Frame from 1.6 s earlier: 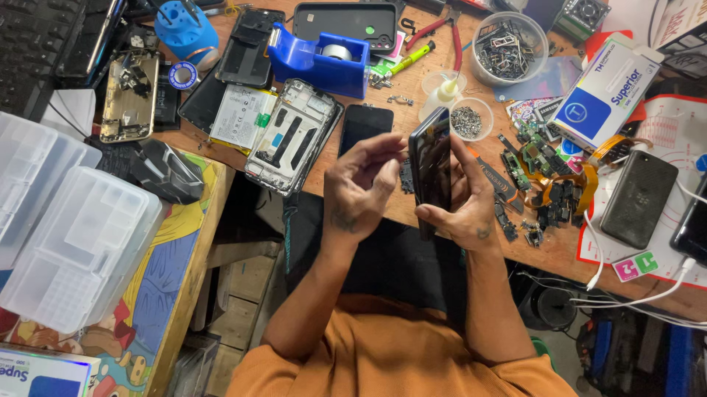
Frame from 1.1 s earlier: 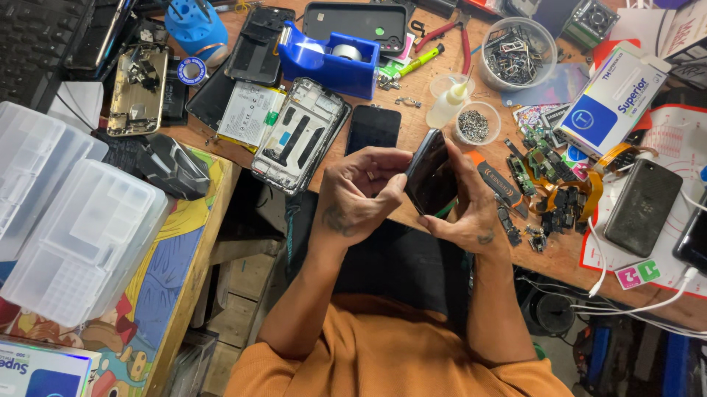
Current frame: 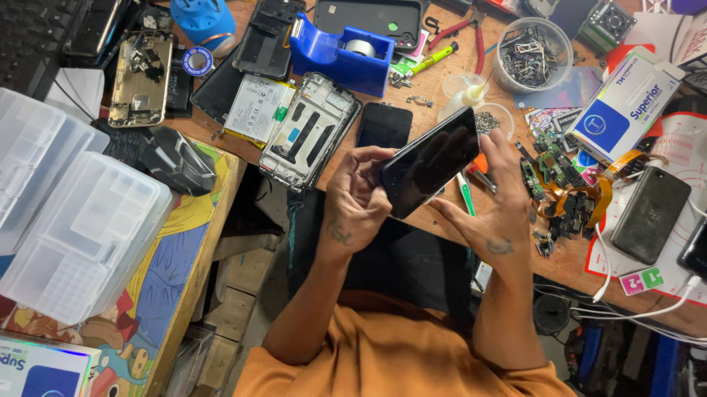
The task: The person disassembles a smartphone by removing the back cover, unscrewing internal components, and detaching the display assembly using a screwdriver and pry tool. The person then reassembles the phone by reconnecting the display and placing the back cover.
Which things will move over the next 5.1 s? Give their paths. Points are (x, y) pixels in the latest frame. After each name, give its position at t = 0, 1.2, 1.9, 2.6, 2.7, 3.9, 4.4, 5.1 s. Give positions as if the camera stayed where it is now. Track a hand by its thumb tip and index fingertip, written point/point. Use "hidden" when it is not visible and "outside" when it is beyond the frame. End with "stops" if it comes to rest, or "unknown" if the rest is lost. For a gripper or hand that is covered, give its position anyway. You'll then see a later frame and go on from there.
black smartphone with open back: (430, 163) (440, 162) (442, 169) (435, 171) (436, 171) (434, 171) (443, 169) (412, 161)
left hand: (385, 192)/(388, 152) (426, 168)/(426, 127) (426, 155)/(426, 116) (411, 147)/(402, 123) (405, 145)/(401, 124) (397, 141)/(403, 111) (413, 153)/(406, 126) (438, 193)/(380, 136)
right hand: (431, 203)/(483, 138) (426, 225)/(462, 154) (432, 228)/(464, 162) (433, 231)/(452, 164) (435, 231)/(452, 165) (451, 233)/(456, 167) (498, 200)/(450, 171) (403, 223)/(406, 195)

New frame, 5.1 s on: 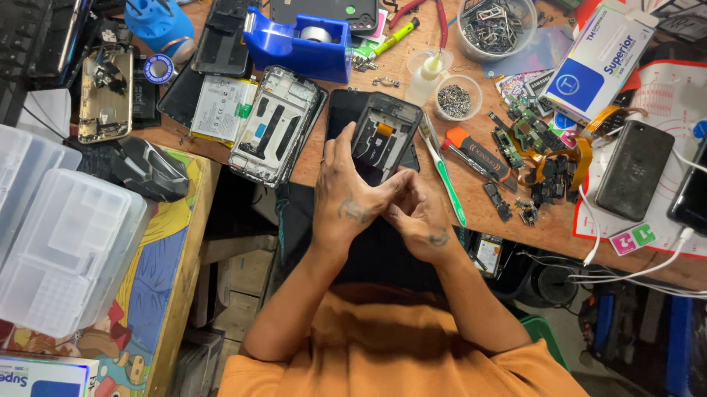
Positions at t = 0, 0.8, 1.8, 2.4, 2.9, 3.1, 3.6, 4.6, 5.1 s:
black smartphone with open back: (382, 143) (381, 165) (375, 168) stops
red-handled precision screwdriver: (461, 156) (456, 156) (462, 148) (458, 134) (448, 136) (446, 139) (449, 137) (454, 139) (463, 137)
left hand: (410, 173)/(348, 121) (381, 194)/(374, 133) (422, 184)/(411, 127) (422, 183)/(408, 124) (423, 180)/(409, 124) (422, 179)/(410, 126) (422, 180)/(412, 126) (429, 179)/(417, 134) (427, 168)/(419, 140)
right hand: (381, 206)/(382, 178) (459, 163)/(466, 158) (444, 147)/(471, 116) (438, 134)/(472, 102) (440, 145)/(456, 109) (432, 147)/(450, 114) (436, 142)/(457, 110) (447, 140)/(469, 112) (453, 142)/(481, 110)

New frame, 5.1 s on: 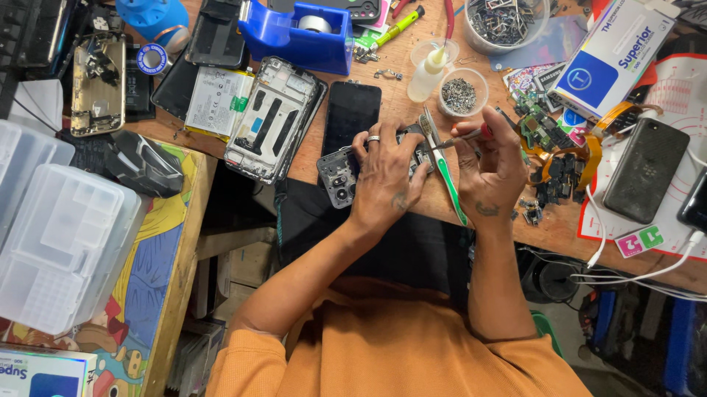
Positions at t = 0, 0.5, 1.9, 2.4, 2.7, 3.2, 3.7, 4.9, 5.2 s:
red-handled precision screwdriver: (465, 138) (479, 141) (467, 156) (462, 158) (458, 157) (463, 159) stops
left hand: (428, 167)/(421, 139) (431, 156)/(428, 151) (426, 157)/(425, 146) (421, 158)/(423, 146) (418, 158)/(422, 146) (421, 154)/(421, 145) (428, 158)/(422, 147) (465, 104)/(461, 94) (454, 107)/(449, 102)
right hand: (455, 141)/(485, 108) (470, 145)/(508, 114) (446, 165)/(461, 138) (449, 163)/(462, 140) (442, 166)/(463, 137) (441, 164)/(463, 143) (443, 163)/(467, 141) (452, 164)/(479, 139) (450, 164)/(477, 140)

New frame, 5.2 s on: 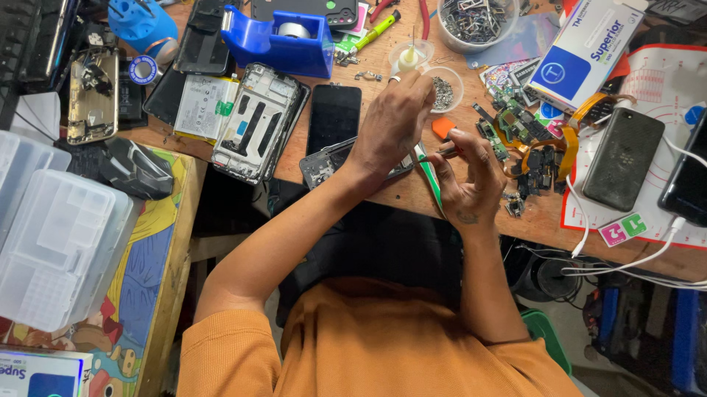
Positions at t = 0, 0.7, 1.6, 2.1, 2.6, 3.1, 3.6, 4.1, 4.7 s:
red-handled precision screwdriver: (444, 154) (435, 153) (441, 148) (460, 147) (474, 147) (483, 149) (439, 139) (428, 136) (425, 137)
left hand: (431, 102)/(426, 98) (410, 175)/(410, 153) (410, 175)/(404, 149) (418, 167)/(413, 159) (421, 150)/(418, 147) (430, 100)/(438, 92) (403, 178)/(394, 116) (400, 183)/(391, 124) (399, 181)/(391, 123)
right hand: (430, 157)/(453, 132) (436, 150)/(450, 122) (443, 148)/(463, 121) (460, 147)/(487, 122) (473, 149)/(504, 123) (483, 152)/(512, 128) (436, 144)/(458, 118) (416, 140)/(435, 117) (412, 144)/(424, 116)

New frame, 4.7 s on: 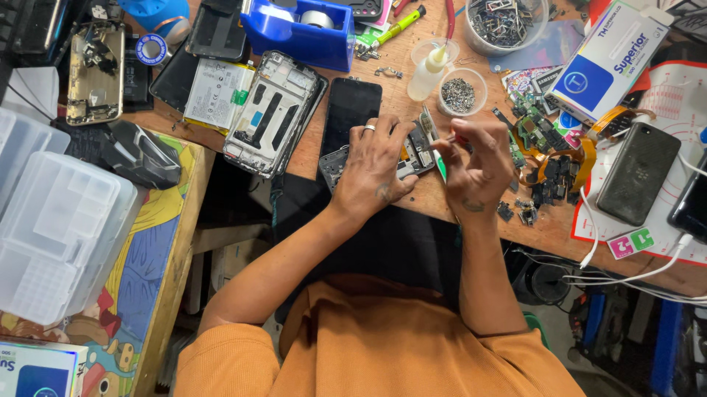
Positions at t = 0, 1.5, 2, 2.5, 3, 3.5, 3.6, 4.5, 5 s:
left hand: (414, 182)/(411, 123) (404, 140)/(402, 134) (407, 147)/(406, 140) (408, 148)/(405, 155) (417, 146)/(417, 136) (414, 152)/(410, 146) (415, 153)/(409, 147) (414, 148)/(412, 137) (450, 108)/(448, 97)
right hand: (434, 146)/(451, 119) (438, 143)/(455, 117) (437, 143)/(454, 116) (437, 141)/(453, 114) (442, 142)/(459, 115) (441, 144)/(462, 117) (442, 143)/(462, 116) (442, 144)/(462, 117) (445, 147)/(467, 121)

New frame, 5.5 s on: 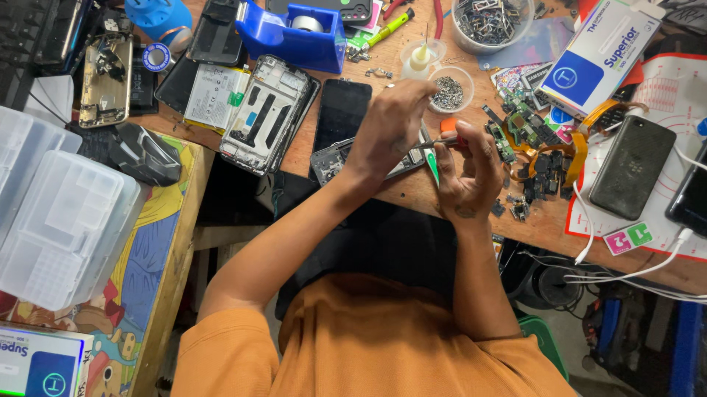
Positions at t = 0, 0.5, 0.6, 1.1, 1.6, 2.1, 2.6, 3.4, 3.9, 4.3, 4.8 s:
red-handled precision screwdriver: (444, 142) (439, 139) (438, 139) (433, 134) (438, 134) (445, 141) (449, 139) (447, 133) (460, 133) (487, 137) (449, 126)
left hand: (426, 101)/(433, 88) (409, 149)/(401, 143) (406, 150)/(400, 146) (406, 151)/(399, 146) (411, 151)/(405, 126) (442, 97)/(431, 96) (434, 101)/(428, 97) (406, 144)/(406, 146) (432, 115)/(419, 113) (438, 106)/(450, 93) (423, 180)/(406, 108)
right hand: (438, 147)/(457, 125) (433, 141)/(453, 116) (429, 142)/(448, 117) (432, 132)/(439, 107) (427, 138)/(441, 113) (436, 143)/(455, 120) (437, 145)/(459, 119) (447, 133)/(471, 105) (461, 132)/(490, 109) (482, 139)/(515, 117) (447, 128)/(470, 101)

